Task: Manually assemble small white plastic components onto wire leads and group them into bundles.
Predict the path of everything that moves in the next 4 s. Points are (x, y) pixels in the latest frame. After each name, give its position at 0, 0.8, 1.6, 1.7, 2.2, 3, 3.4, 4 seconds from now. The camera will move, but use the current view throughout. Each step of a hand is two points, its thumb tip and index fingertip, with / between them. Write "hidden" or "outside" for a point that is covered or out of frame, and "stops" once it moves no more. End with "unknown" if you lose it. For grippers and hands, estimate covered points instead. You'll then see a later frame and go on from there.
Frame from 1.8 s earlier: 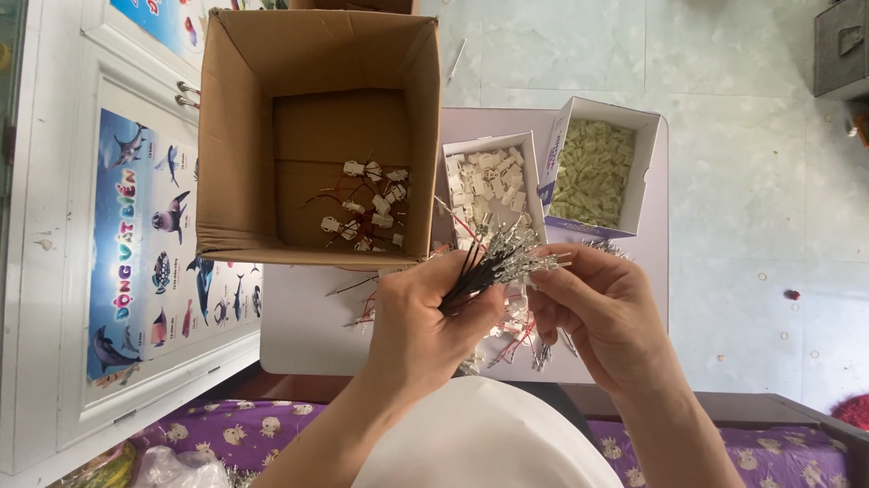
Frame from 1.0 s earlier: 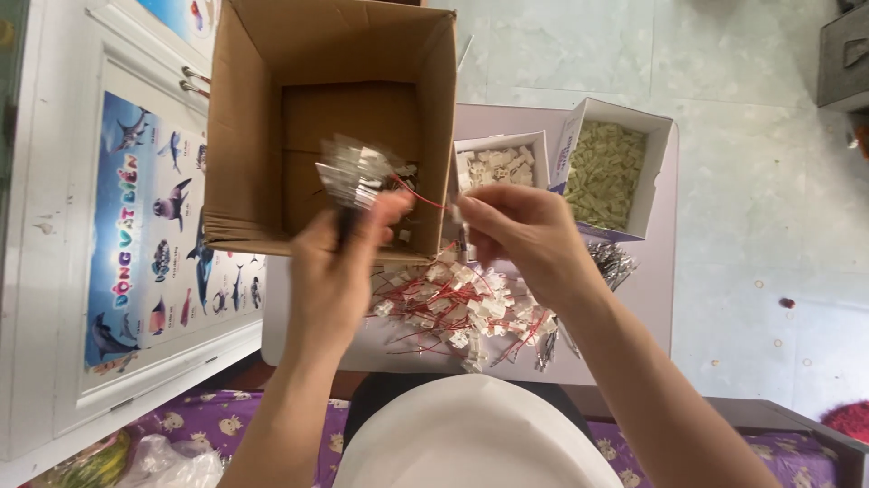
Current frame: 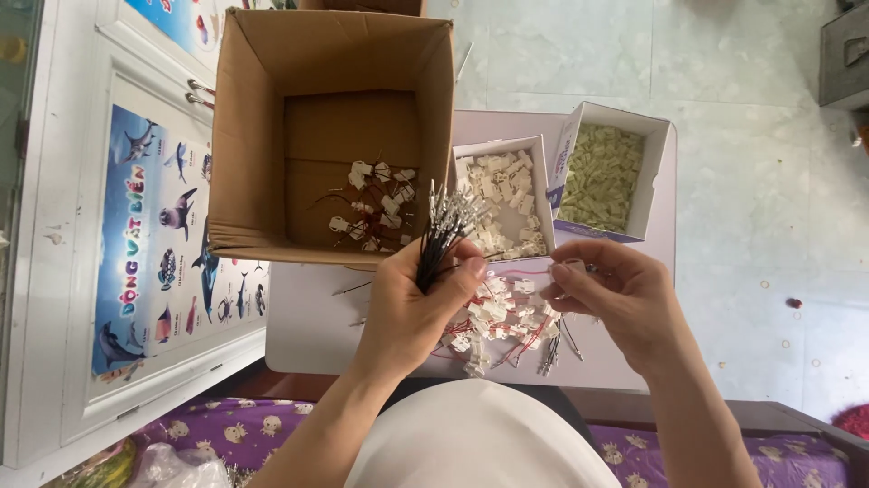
bundle of black wires with metal tips: (437, 247) (484, 280) (446, 264) (365, 226) (269, 206) (446, 230) (482, 252) (456, 243)
white connector with red wire: (568, 270) (542, 259) (490, 245) (470, 228) (433, 194) hidden hidden hidden
white connector with red wire: hidden hidden hidden hidden hidden (546, 294) (569, 270) (535, 260)
left hand: (476, 263)/(479, 267) (501, 299)/(496, 287) (463, 278)/(468, 272) (416, 244)/(429, 246) (299, 196)/(333, 187) (454, 250)/(474, 240) (499, 270)/(509, 288) (501, 265)/(503, 270)
right hand: (566, 267)/(556, 256) (563, 253)/(540, 245) (511, 251)/(497, 241) (489, 222)/(480, 209) (434, 191)/(430, 184) (537, 302)/(554, 285) (557, 276)/(556, 267) (555, 262)/(539, 267)

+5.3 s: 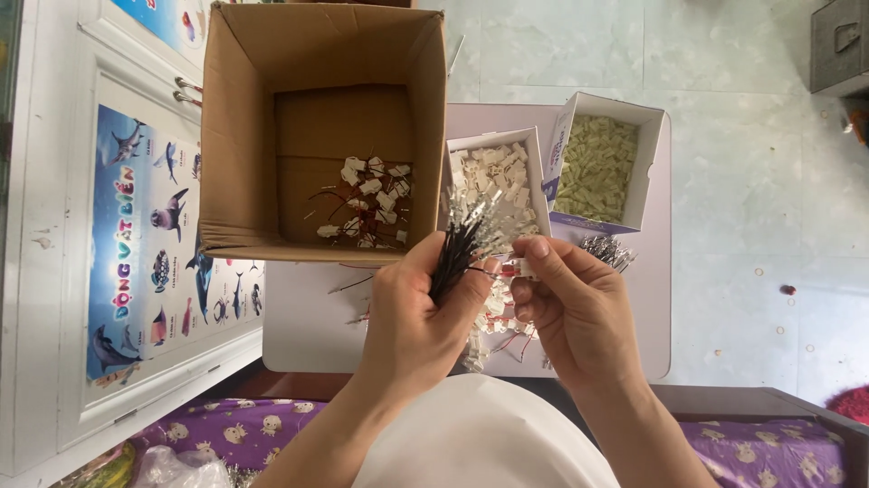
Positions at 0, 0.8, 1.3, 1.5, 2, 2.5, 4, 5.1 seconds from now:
bundle of black wires with metal tips: (459, 251) (321, 220) (234, 214) (297, 214) (359, 228) (431, 245) (434, 244) (414, 233)
white connector with red wire: (521, 266) (458, 234) hidden hidden hidden hidden hidden hidden
white connector with red wire: hidden hidden hidden (456, 276) (461, 262) (522, 262) (511, 250) (462, 238)
left hand: (486, 267)/(482, 271) (359, 216)/(399, 224) (246, 206)/(285, 209) (339, 213)/(360, 222) (413, 249)/(419, 251) (461, 271)/(456, 273) (458, 262)/(451, 265) (434, 246)/(432, 257)
right hand: (546, 247)/(521, 248) (470, 214)/(459, 215) (448, 199)/(447, 187) (458, 281)/(457, 265) (466, 286)/(460, 268) (538, 253)/(517, 251) (539, 245)/(515, 239) (484, 226)/(461, 227)

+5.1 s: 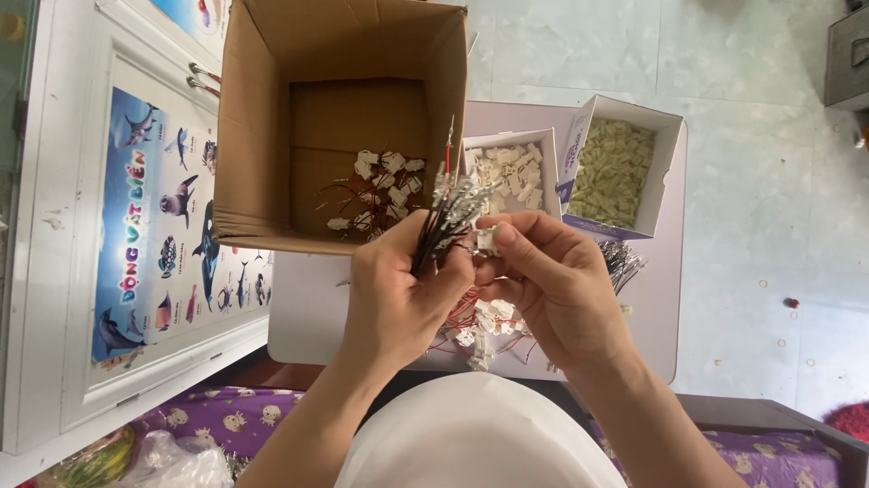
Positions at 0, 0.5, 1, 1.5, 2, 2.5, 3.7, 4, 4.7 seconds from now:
bundle of black wires with metal tips: (440, 230) (250, 199) (468, 242) (474, 235) (452, 220) (478, 255) (451, 242) (460, 251) (444, 247)
white connector with red wire: hidden hidden hidden (481, 273) (536, 249) (547, 252) (541, 252) (526, 251) (514, 258)
left hand: (459, 245)/(456, 255) (280, 183)/(322, 184) (471, 250)/(471, 229) (485, 240)/(488, 249) (466, 234)/(469, 244) (508, 271)/(501, 285) (488, 259)/(484, 267) (488, 263)/(487, 266) (488, 256)/(490, 258)
right hand: (510, 227)/(485, 227) (488, 213)/(478, 204) (483, 268)/(477, 254) (480, 281)/(470, 281) (549, 251)/(540, 244) (554, 262)/(539, 247) (556, 253)/(543, 233) (544, 253)/(529, 233) (528, 264)/(524, 242)

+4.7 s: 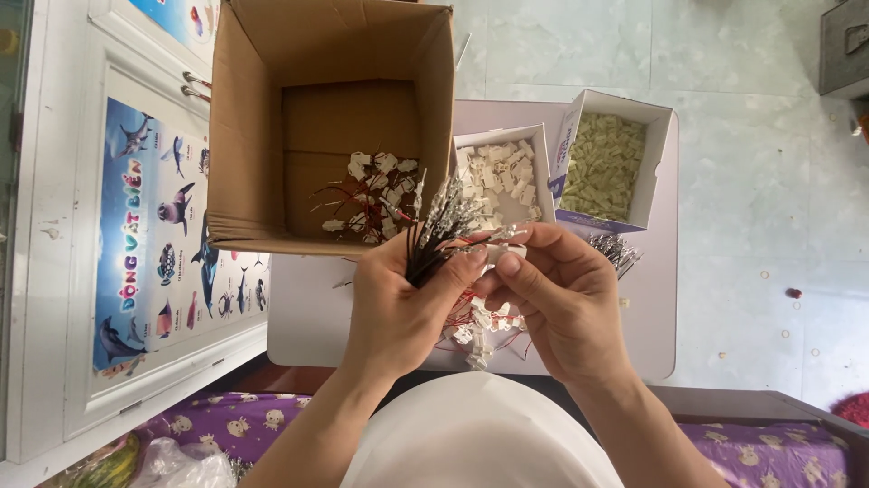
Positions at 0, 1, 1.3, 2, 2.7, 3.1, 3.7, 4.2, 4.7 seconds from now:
bundle of black wires with metal tips: (432, 244) (320, 192) (393, 202) (405, 232) (478, 265) (461, 253) (452, 239) (424, 232) (313, 209)
white connector with red wire: hidden hidden hidden (487, 275) (547, 243) (540, 247) (514, 250) (488, 248) (441, 211)
left hand: (476, 252)/(478, 254) (338, 198)/(365, 196) (411, 217)/(429, 225) (456, 257)/(461, 260) (494, 283)/(491, 266) (499, 270)/(482, 274) (489, 251)/(484, 261) (463, 251)/(466, 261) (340, 213)/(375, 203)
right hand: (517, 259)/(512, 238) (495, 255)/(493, 251) (446, 275)/(456, 255) (459, 279)/(470, 266) (574, 242)/(554, 235) (570, 244)/(552, 237) (542, 251)/(532, 252) (518, 249)/(507, 248) (466, 205)/(460, 208)

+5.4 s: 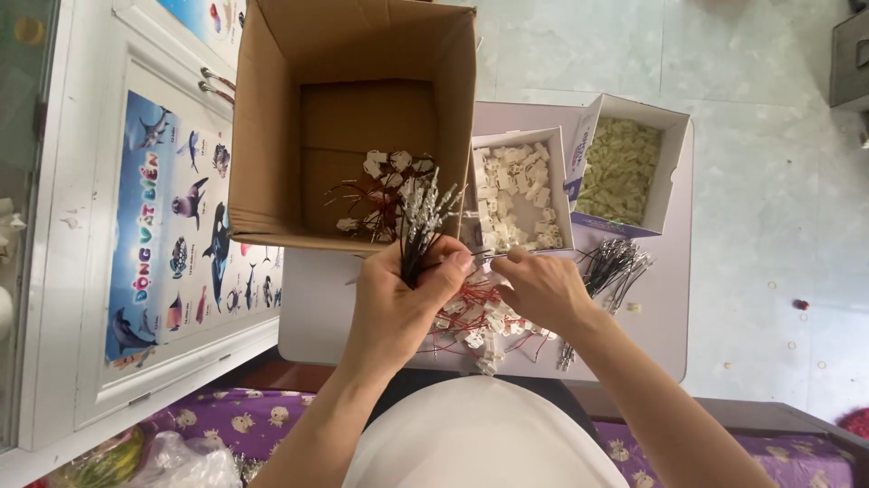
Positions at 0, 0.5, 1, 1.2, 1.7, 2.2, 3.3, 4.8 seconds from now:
bundle of black wires with metal tips: (417, 236) (463, 257) (499, 272) (501, 276) (509, 281) (489, 264) (264, 175) (513, 275)
white connector with red wire: (496, 278) (559, 267) (562, 270) (564, 272) (559, 276) (533, 274) (377, 162) hidden
left hand: (462, 258)/(469, 267) (497, 287)/(485, 289) (504, 291)/(487, 288) (505, 300)/(493, 290) (519, 301)/(511, 284) (505, 281)/(481, 286) (284, 174)/(326, 172) (539, 292)/(518, 301)
right hand: (500, 289)/(500, 269) (559, 281)/(542, 257) (568, 286)/(545, 259) (570, 285)/(547, 265) (560, 291)/(540, 280) (528, 285)/(513, 290) (432, 199)/(431, 142) (588, 287)/(570, 254)

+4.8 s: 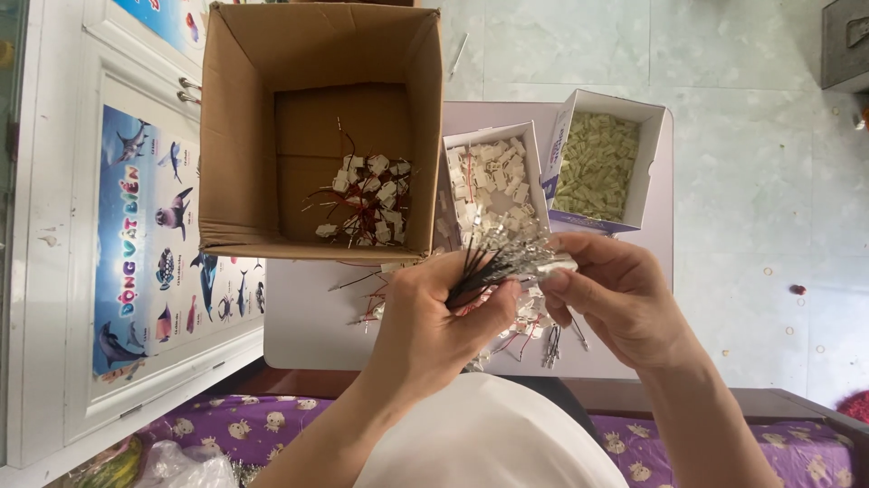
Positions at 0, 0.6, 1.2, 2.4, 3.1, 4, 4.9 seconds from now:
bundle of black wires with metal tips: (485, 274) (450, 241) (347, 206) (430, 234) (444, 244) (325, 204) (463, 268)
white connector with red wire: (554, 267) (516, 237) hidden hidden hidden hidden hidden
white connector with red wire: (471, 179) (471, 179) (469, 194) (532, 244) (498, 263) (448, 237) hidden
left hand: (511, 289)/(491, 299) (475, 266)/(471, 278) (377, 218)/(388, 223) (466, 264)/(462, 266) (467, 270)/(466, 275) (351, 217)/(386, 233) (472, 269)/(490, 277)
right hand: (562, 282)/(545, 250) (508, 253)/(494, 222) (466, 207)/(481, 203) (540, 257)/(522, 225) (501, 277)/(480, 248) (450, 244)/(432, 225) (449, 214)/(426, 189)

